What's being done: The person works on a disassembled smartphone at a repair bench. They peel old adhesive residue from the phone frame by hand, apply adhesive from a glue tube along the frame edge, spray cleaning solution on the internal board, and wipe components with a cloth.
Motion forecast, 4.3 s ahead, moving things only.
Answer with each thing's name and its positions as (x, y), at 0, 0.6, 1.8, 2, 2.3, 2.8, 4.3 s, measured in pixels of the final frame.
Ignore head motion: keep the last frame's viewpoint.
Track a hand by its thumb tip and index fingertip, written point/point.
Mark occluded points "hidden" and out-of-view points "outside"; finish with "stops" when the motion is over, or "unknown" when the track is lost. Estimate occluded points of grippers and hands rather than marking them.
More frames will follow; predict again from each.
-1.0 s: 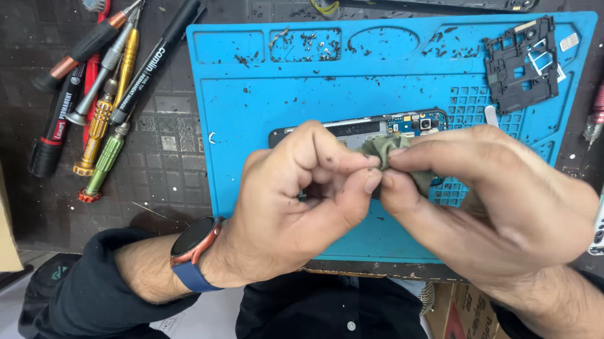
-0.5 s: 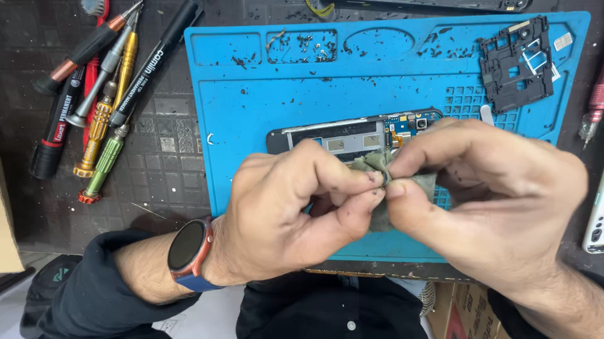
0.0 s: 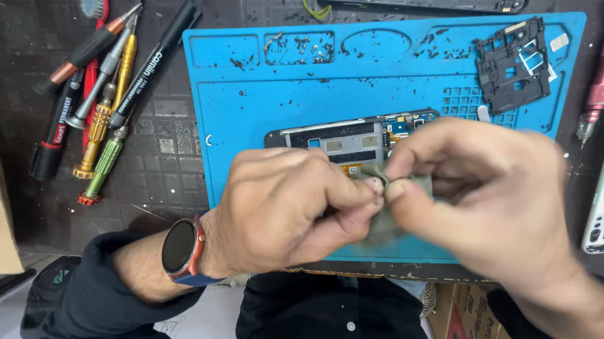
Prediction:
olive green cleaning cloth: (388, 207) (383, 161) (396, 163) (395, 157) (390, 157) (383, 170) (395, 152)
small black phone component: hidden hidden (377, 165) (374, 163) (373, 161) hidden (367, 155)
left hand: (380, 207)/(352, 196) (368, 202)/(349, 186) (354, 167)/(357, 171) (348, 162)/(354, 171) (352, 162)/(352, 168) (357, 181)/(348, 173) (344, 154)/(342, 172)
right hand: (391, 194)/(399, 175) (377, 195)/(402, 169) (395, 164)/(422, 152) (394, 160)/(418, 144) (390, 159)/(416, 144) (382, 169)/(395, 147) (406, 143)/(412, 120)

